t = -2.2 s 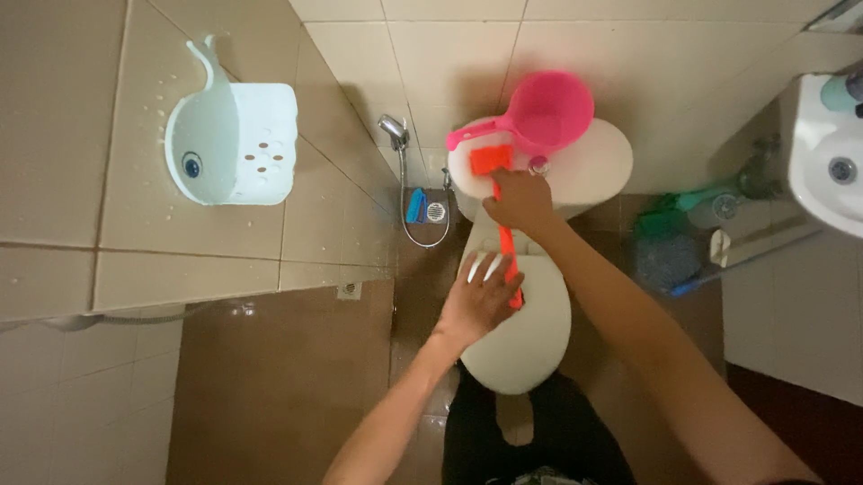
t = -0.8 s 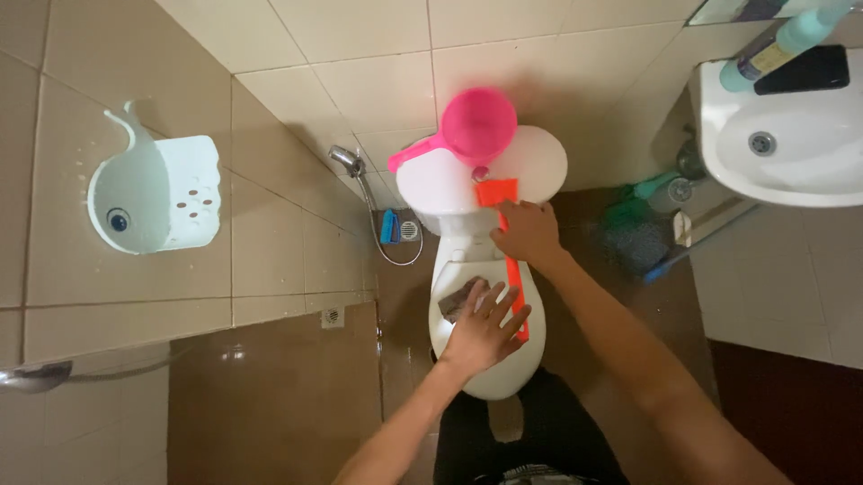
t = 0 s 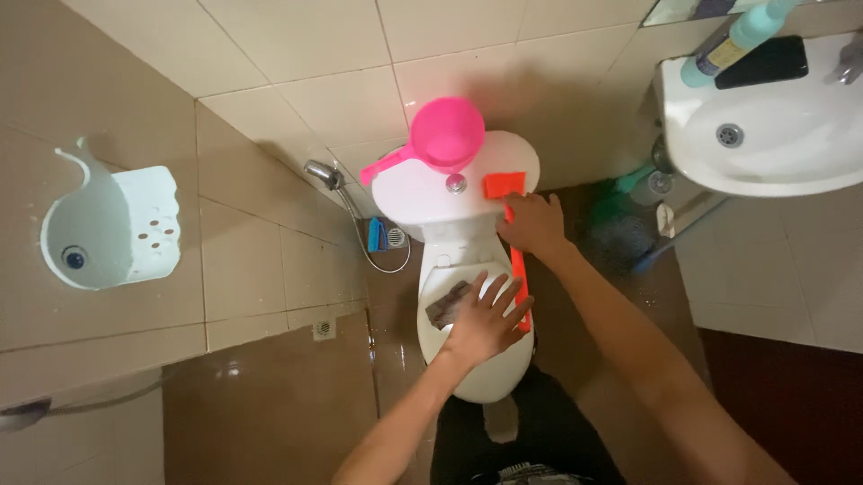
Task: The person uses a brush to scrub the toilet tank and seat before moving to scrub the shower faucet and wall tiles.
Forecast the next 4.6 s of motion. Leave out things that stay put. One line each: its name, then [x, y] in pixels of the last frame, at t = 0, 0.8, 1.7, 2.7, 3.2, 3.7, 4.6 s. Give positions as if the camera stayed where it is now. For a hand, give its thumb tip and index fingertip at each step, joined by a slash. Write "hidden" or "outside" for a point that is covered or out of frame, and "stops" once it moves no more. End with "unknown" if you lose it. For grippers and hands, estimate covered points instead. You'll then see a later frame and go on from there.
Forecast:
orange long-handled scrub brush: [515, 247] [547, 217] [559, 218] [553, 264] [539, 279] [487, 296] [454, 293]
left hand: [522, 329]/[529, 297] [550, 298]/[559, 267] [563, 301]/[572, 269] [575, 354]/[577, 321] [557, 366]/[561, 337] [489, 388]/[497, 355] [467, 382]/[466, 356]
right hand: [502, 222]/[503, 201] [533, 197]/[536, 177] [547, 197]/[548, 176] [536, 243]/[533, 219] [523, 255]/[522, 230] [477, 269]/[479, 247] [443, 266]/[442, 240]

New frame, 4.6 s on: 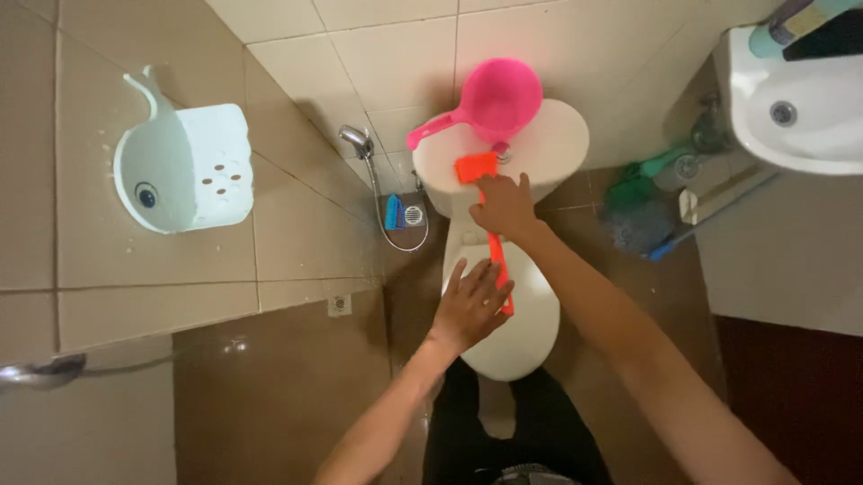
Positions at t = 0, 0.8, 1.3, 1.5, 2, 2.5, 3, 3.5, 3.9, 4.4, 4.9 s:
orange long-handled scrub brush: [492, 230] [546, 237] [579, 228] [584, 221] [591, 216] [564, 244] [507, 251] [443, 264] [410, 269] [266, 247] [95, 272]
left hand: [505, 312]/[508, 283] [557, 320]/[565, 289] [581, 313]/[592, 282] [584, 305]/[598, 274] [588, 299]/[603, 268] [569, 332]/[579, 299] [532, 330]/[533, 300] [476, 348]/[471, 317] [472, 355]/[455, 317] [360, 377]/[344, 354] [216, 447]/[189, 395]
right hand: [479, 209]/[478, 185] [529, 214]/[525, 185] [559, 204]/[559, 174] [565, 193]/[567, 173] [574, 188]/[578, 162] [545, 219]/[545, 190] [484, 230]/[478, 208] [422, 250]/[418, 229] [378, 257]/[363, 229] [272, 242]/[246, 197] [116, 234]/[60, 176]

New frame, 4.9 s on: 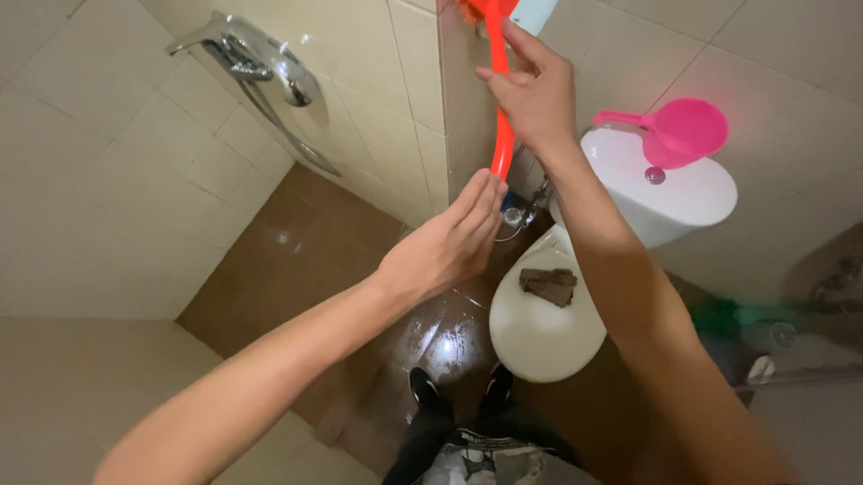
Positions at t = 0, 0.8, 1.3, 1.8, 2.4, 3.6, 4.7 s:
orange long-handled scrub brush: [502, 84] [468, 91] [463, 107] [464, 110] [464, 116] [466, 146] [476, 139]
left hand: [472, 239]/[494, 193] [438, 247]/[459, 204] [435, 251]/[455, 211] [438, 252]/[459, 217] [433, 256]/[457, 222] [459, 254]/[465, 218] [457, 243]/[468, 216]
right hand: [497, 75]/[506, 21] [469, 83]/[476, 30] [459, 99]/[471, 52] [463, 108]/[476, 65] [460, 118]/[474, 76] [463, 168]/[469, 104] [468, 144]/[477, 100]

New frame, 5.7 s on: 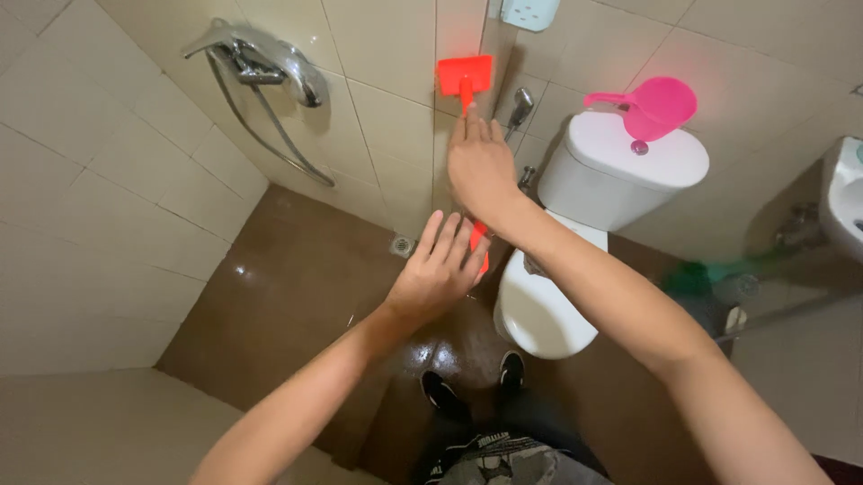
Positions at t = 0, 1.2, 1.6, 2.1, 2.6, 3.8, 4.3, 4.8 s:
orange long-handled scrub brush: [473, 159] [473, 170] [470, 180] [477, 183] [465, 180] [452, 213] [429, 200] [405, 201]
left hand: [473, 265]/[479, 234] [474, 279]/[484, 243] [467, 281]/[479, 248] [469, 285]/[485, 251] [461, 290]/[472, 254] [447, 309]/[455, 271] [410, 295]/[419, 258] [380, 293]/[389, 257]
right hand: [466, 166]/[468, 117] [466, 190]/[468, 131] [462, 200]/[465, 141] [468, 204]/[475, 143] [459, 200]/[465, 142] [451, 213]/[453, 176] [429, 208]/[438, 168] [411, 211]/[420, 175]

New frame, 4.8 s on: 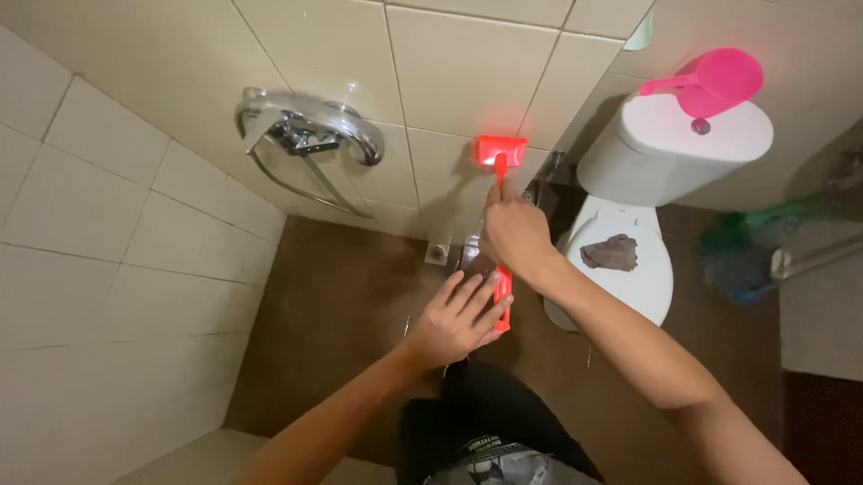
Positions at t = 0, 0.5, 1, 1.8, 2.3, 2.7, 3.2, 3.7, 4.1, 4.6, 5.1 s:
orange long-handled scrub brush: [502, 226] [483, 235] [440, 243] [266, 242] [256, 226] [270, 233] [270, 238] [254, 230] [252, 225] [244, 224] [245, 220]
left hand: [498, 330]/[507, 294] [473, 332]/[481, 301] [429, 337]/[433, 306] [262, 341]/[257, 311] [244, 326]/[237, 304] [262, 330]/[253, 307] [256, 330]/[251, 306] [238, 325]/[235, 304] [237, 322]/[235, 301] [232, 322]/[228, 296] [227, 316]/[223, 290]
right hand: [500, 231]/[505, 192] [479, 239]/[487, 196] [443, 237]/[450, 205] [272, 244]/[278, 198] [270, 229]/[276, 183] [275, 238]/[284, 196] [270, 241]/[283, 201] [247, 241]/[262, 199] [249, 235]/[261, 196] [245, 226]/[256, 182] [246, 217]/[264, 178]

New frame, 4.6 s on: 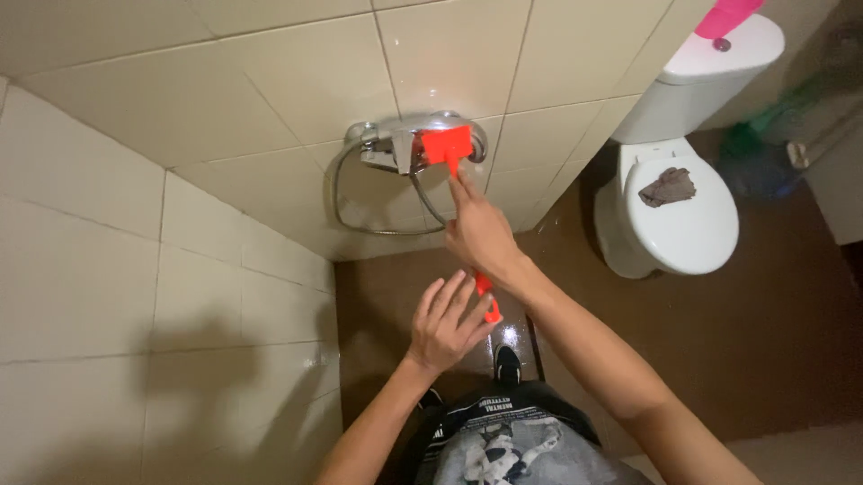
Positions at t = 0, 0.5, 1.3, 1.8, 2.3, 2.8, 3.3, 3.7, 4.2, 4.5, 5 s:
orange long-handled scrub brush: [467, 218] [467, 214] [457, 195] [454, 192] [461, 192] [473, 197] [471, 201] [466, 209] [459, 199] [451, 216] [440, 211]
left hand: [495, 318]/[487, 292] [488, 314]/[483, 288] [485, 293]/[479, 265] [482, 288]/[475, 260] [487, 289]/[482, 261] [494, 295]/[490, 268] [491, 298]/[486, 270] [490, 305]/[487, 277] [496, 307]/[489, 275] [498, 319]/[489, 289] [489, 314]/[476, 287]
right hand: [460, 223]/[456, 176] [458, 213]/[461, 169] [450, 189]/[444, 156] [446, 185]/[440, 152] [454, 188]/[449, 159] [467, 193]/[464, 158] [464, 197]/[461, 161] [461, 206]/[457, 166] [454, 196]/[446, 163] [440, 208]/[429, 169] [434, 210]/[420, 165]

